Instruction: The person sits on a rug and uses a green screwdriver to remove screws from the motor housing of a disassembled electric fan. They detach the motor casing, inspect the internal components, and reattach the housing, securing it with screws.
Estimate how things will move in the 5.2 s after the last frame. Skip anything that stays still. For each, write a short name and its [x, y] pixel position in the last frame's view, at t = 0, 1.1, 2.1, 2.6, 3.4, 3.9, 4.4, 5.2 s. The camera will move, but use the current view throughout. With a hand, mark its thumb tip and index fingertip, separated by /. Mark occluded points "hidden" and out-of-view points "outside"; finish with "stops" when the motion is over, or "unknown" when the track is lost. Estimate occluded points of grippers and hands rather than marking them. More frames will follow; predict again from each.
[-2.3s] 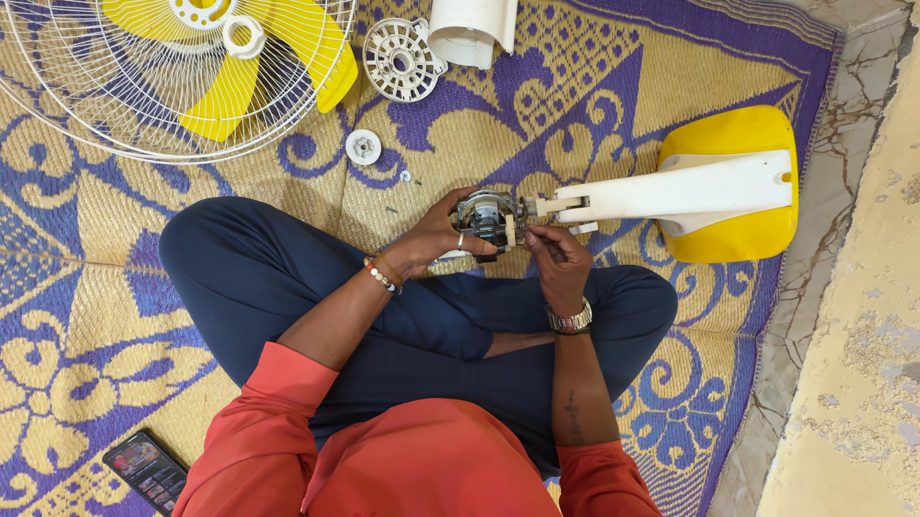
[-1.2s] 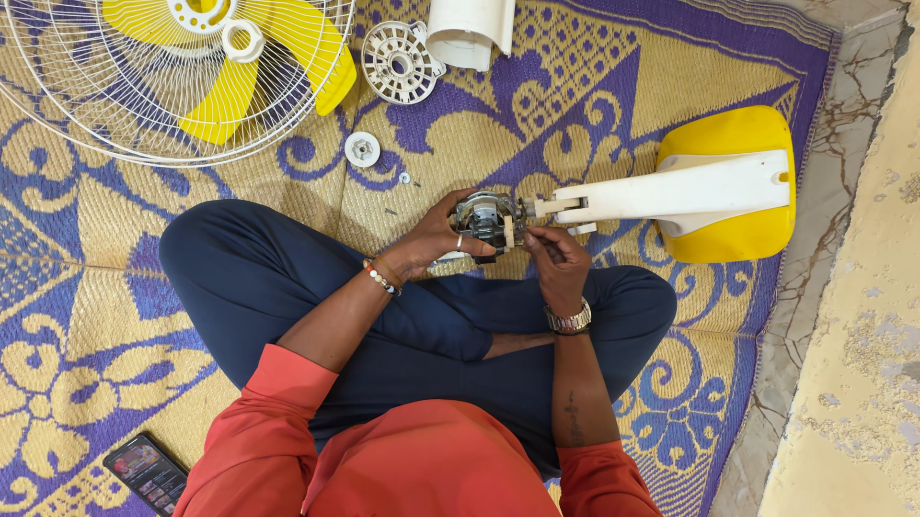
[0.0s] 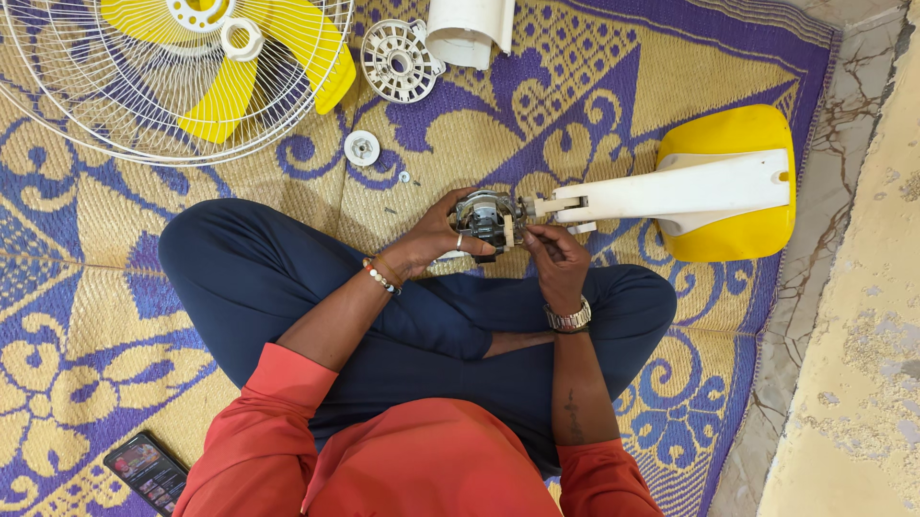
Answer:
yellow and white fan stand with motor: [661, 192] [660, 191] [669, 180] [666, 176] [673, 170] stops
left hand: [488, 252]/[480, 192] [487, 252]/[478, 191] [487, 216]/[487, 193] stops

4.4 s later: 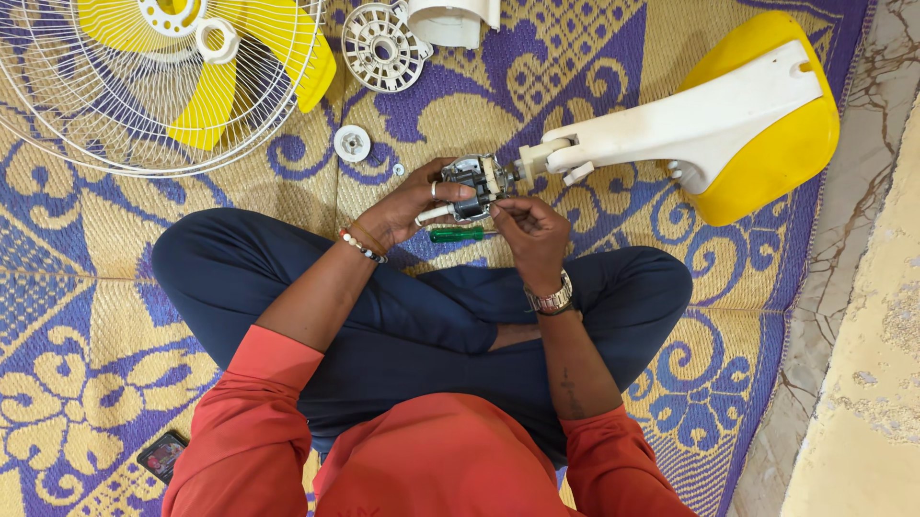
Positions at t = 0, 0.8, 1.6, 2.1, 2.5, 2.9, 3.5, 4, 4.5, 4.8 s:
right hand: [495, 210]/[498, 203] [494, 209]/[497, 204] [496, 210]/[499, 202] [497, 214]/[499, 204] [547, 196]/[544, 185] [533, 197]/[532, 186] [522, 199]/[519, 189] [516, 199]/[514, 190] [508, 205]/[509, 195] [493, 218]/[493, 213]

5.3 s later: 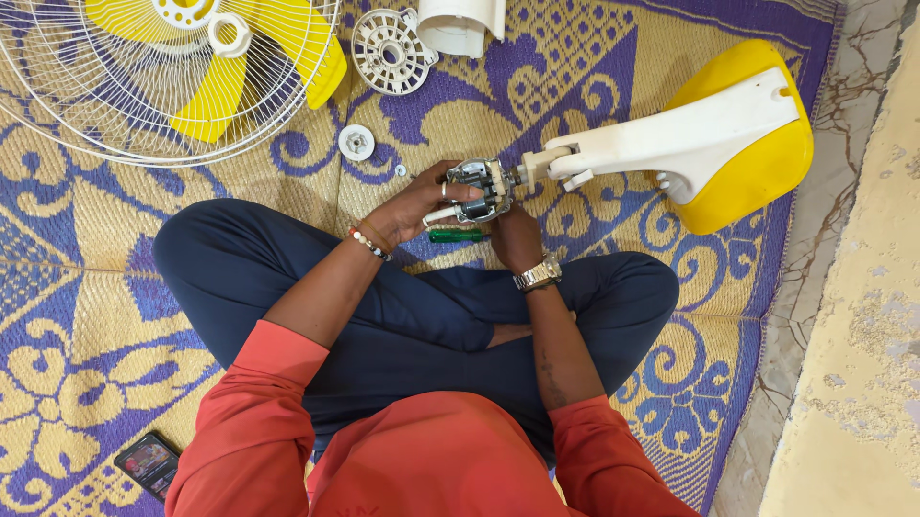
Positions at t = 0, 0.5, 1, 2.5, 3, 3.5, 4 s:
yellow and white fan stand with motor: [653, 139] [658, 132] [663, 121] [660, 134] [642, 135] [627, 149] [622, 161]
left hand: [474, 193]/[475, 172] [475, 189]/[477, 167] [479, 190]/[476, 160] [478, 188]/[483, 169] [475, 189]/[485, 177] [479, 202]/[477, 169] [484, 220]/[480, 174]
right hand: [490, 218]/[490, 210] [486, 226]/[481, 222] [483, 220]/[476, 210] [474, 218]/[473, 217] [453, 221]/[450, 217] [423, 216]/[428, 212] [420, 211]/[423, 202]

